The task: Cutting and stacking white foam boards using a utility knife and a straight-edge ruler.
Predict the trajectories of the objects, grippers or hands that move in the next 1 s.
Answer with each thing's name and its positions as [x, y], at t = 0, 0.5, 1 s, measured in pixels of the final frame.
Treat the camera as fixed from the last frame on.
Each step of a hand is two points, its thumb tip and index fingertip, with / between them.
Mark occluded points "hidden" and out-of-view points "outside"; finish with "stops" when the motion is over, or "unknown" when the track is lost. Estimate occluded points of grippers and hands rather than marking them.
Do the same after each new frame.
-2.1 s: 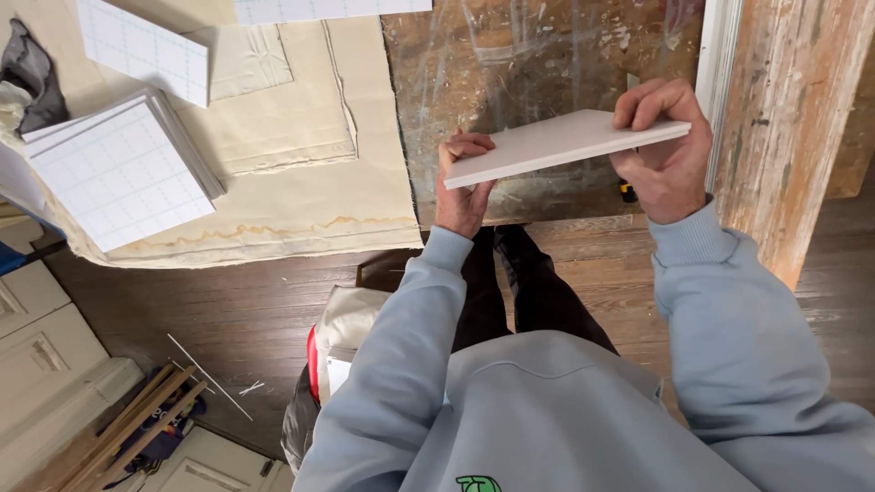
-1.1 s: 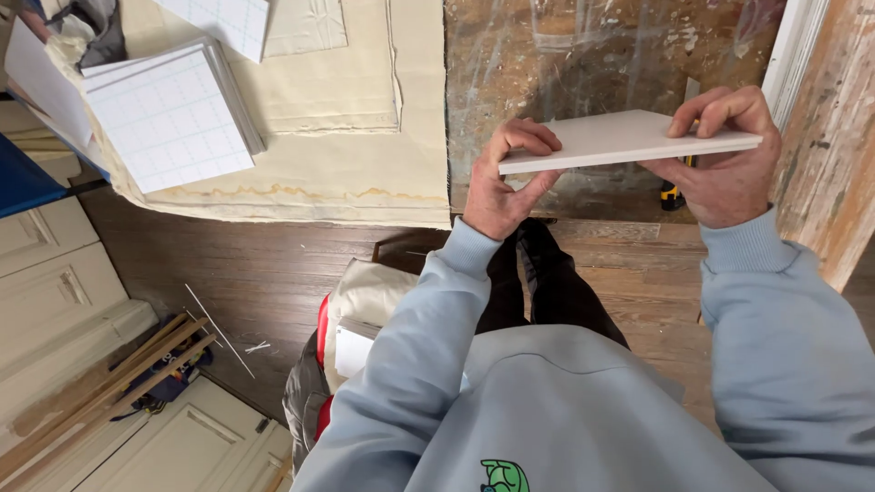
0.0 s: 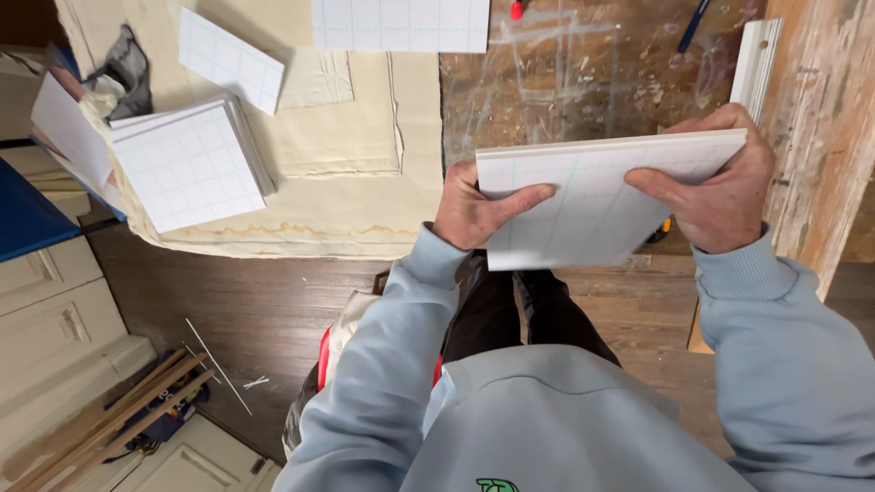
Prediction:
white gridded foam board: [588, 202] [547, 198] [518, 185]
white gridded foam board: [602, 142] [557, 113] [531, 101]
left hand: [545, 194]/[545, 174] [506, 173]/[507, 159] [484, 162]/[488, 143]
right hand: [632, 168]/[683, 147] [584, 151]/[620, 119] [566, 135]/[597, 111]

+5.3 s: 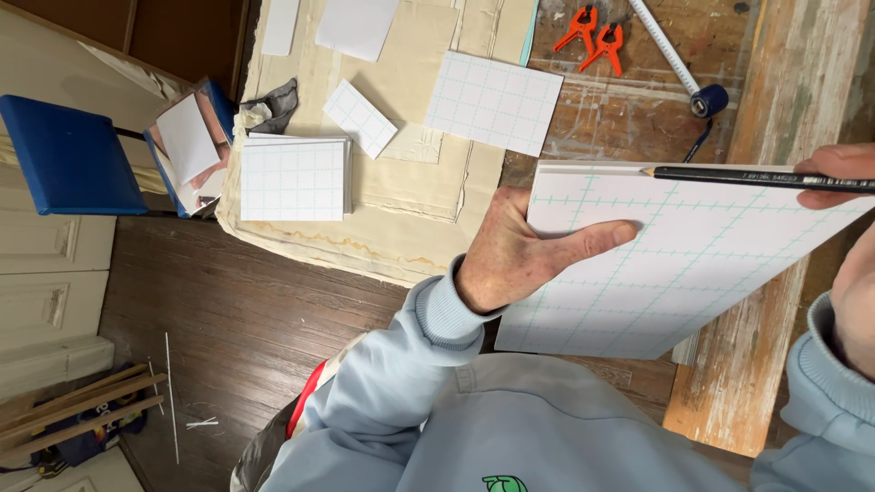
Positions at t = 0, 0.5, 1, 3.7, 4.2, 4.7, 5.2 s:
white gridded foam board: [656, 257] [663, 256] [661, 255] [661, 280] [675, 288] [552, 237] [426, 213]
white gridded foam board: [643, 164] [649, 164] [651, 167] [766, 194] [809, 211] [598, 138] [422, 119]
black pencil with red topper: [772, 178] [766, 181] [757, 184] hidden hidden outside [556, 205]
left hand: [622, 238]/[625, 210] [625, 240]/[627, 219] [635, 242]/[633, 225] [606, 259]/[610, 234] [614, 267]/[620, 240] [498, 221]/[496, 205] [386, 206]/[378, 192]

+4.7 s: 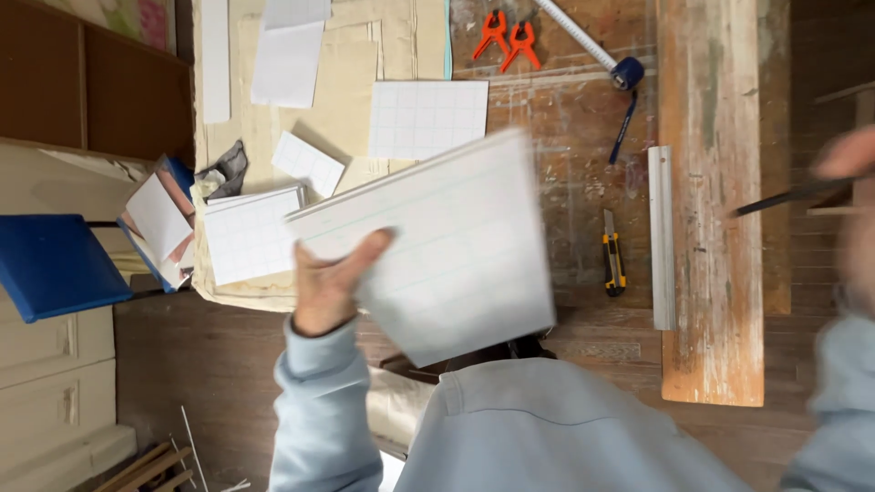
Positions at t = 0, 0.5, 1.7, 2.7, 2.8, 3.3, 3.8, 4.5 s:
white gridded foam board: [444, 250] [366, 253] [417, 200] [477, 134] [478, 147] [565, 209] [713, 315] [806, 396]
white gridded foam board: [407, 171] [311, 144] [359, 82] [324, 157] [291, 188] [254, 240] [313, 161] [313, 161]
black pencil with red topper: [800, 194] [502, 191] [532, 144] stops
yellow and black utility knife: [612, 257] [612, 257] [612, 257] [612, 257] [612, 257] [612, 257] [612, 257] [622, 241]
left hand: [388, 245]/[383, 230] [319, 236]/[310, 224] [370, 166]/[372, 165] [309, 213]/[314, 215] [263, 247]/[272, 250] [234, 301]/[218, 312] [431, 236]/[436, 236] [634, 261]/[608, 237]
right hand: [818, 161]/[790, 168] [504, 171]/[510, 158] [450, 138]/[449, 135] [484, 105]/[484, 106] [483, 95]/[484, 97] [627, 195]/[624, 199] [798, 366]/[806, 368] outside

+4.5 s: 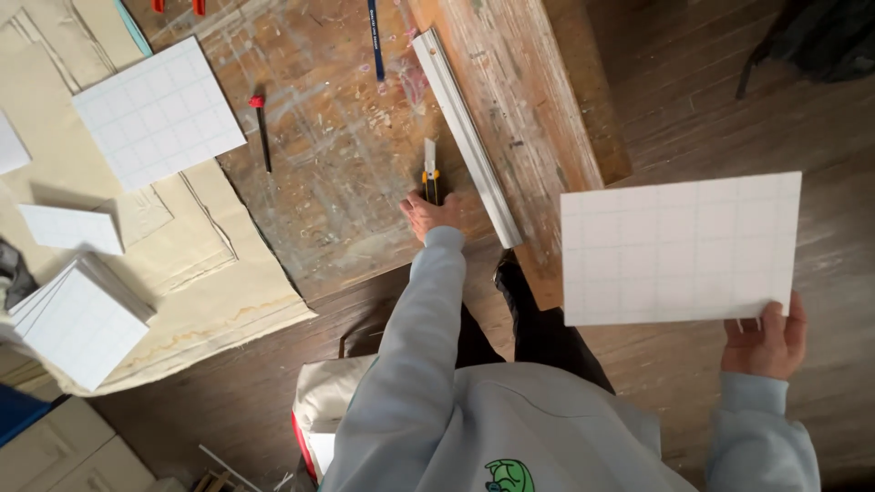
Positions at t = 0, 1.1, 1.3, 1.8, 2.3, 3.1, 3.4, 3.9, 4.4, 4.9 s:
white gridded foam board: [680, 249] [461, 126] [459, 125] [421, 108] stops
yellow and black utility knife: [431, 180] [329, 239] [358, 215] [460, 161] [465, 145] [570, 175] [567, 175] [578, 182] stops
metal straight-edge ruler: [466, 139] [332, 178] [363, 156] [467, 97] [510, 69] [502, 92] [510, 64] [506, 68] [505, 70] [513, 76]
left hand: [456, 193]/[416, 185] [374, 233]/[339, 226] [401, 214]/[370, 206] [500, 162]/[476, 158] [479, 155]/[467, 141] [517, 121]/[490, 70] [528, 107]/[504, 35] [528, 106]/[501, 34] [527, 101]/[501, 37] [523, 124]/[502, 41]
right hand: [779, 307]/[791, 293] [554, 146]/[562, 136] [542, 150]/[554, 140] [505, 198]/[513, 170] [530, 151]/[532, 127] [540, 191]/[559, 181] [537, 189]/[554, 166] [544, 193]/[558, 184] stops

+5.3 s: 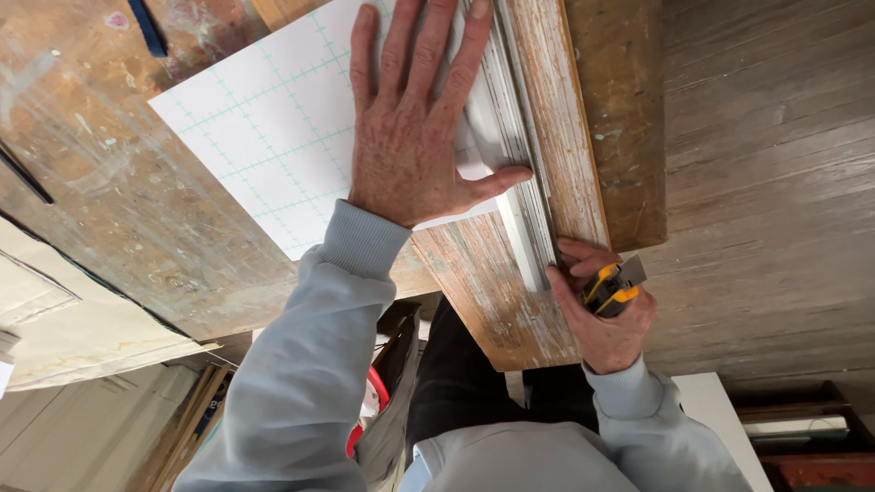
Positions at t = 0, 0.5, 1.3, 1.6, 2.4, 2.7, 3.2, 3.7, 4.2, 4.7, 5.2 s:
yellow and black utility knife: [614, 287] [615, 283] [612, 281] [611, 281] [609, 282] [602, 282] [592, 284] [579, 282] [575, 284] [571, 297] [565, 292]
metal straight-edge ruler: [505, 130] [503, 129] [499, 117] [495, 111] [489, 116] [488, 114] [513, 90] [497, 104] [497, 119] [494, 144] [457, 142]
left hand: [517, 180]/[478, 13] [516, 176]/[475, 13] [522, 180]/[473, 5] [527, 181]/[472, 8] [517, 185]/[456, 15] [511, 180]/[448, 28] [469, 254]/[446, 209] [283, 296]/[268, 285] [284, 297]/[260, 283] [447, 294]/[430, 258] [489, 200]/[422, 54]
right hand: [550, 272]/[577, 267] [551, 270]/[576, 264] [547, 273]/[572, 269] [547, 274]/[570, 268] [542, 276]/[564, 269] [537, 279]/[561, 273] [526, 285]/[549, 278] [522, 279]/[546, 277] [519, 282]/[542, 278] [520, 287]/[545, 280] [512, 283]/[535, 277]

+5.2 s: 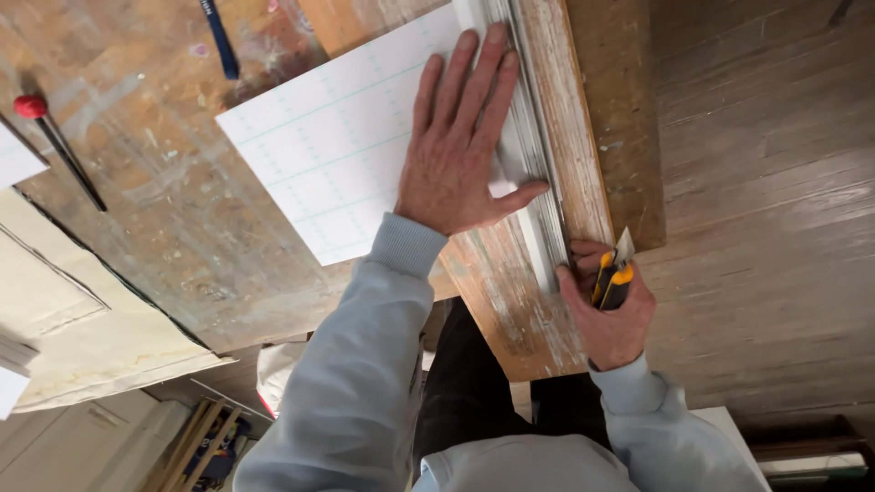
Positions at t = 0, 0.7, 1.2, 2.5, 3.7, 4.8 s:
yellow and black utility knife: [614, 275] [612, 274] [612, 274] [615, 268] [609, 267] [583, 261]
metal straight-edge ruler: [520, 137] [512, 116] [510, 116] [518, 126] [522, 129] [518, 136]
left hand: [548, 187]/[508, 54] [551, 183]/[509, 43] [550, 185]/[508, 42] [553, 184]/[517, 38] [538, 185]/[505, 45] [529, 191]/[498, 50]
right hand: [563, 269]/[585, 263] [561, 266]/[581, 261] [560, 265]/[580, 260] [570, 259]/[593, 247] [569, 269]/[596, 248] [581, 274]/[591, 234]

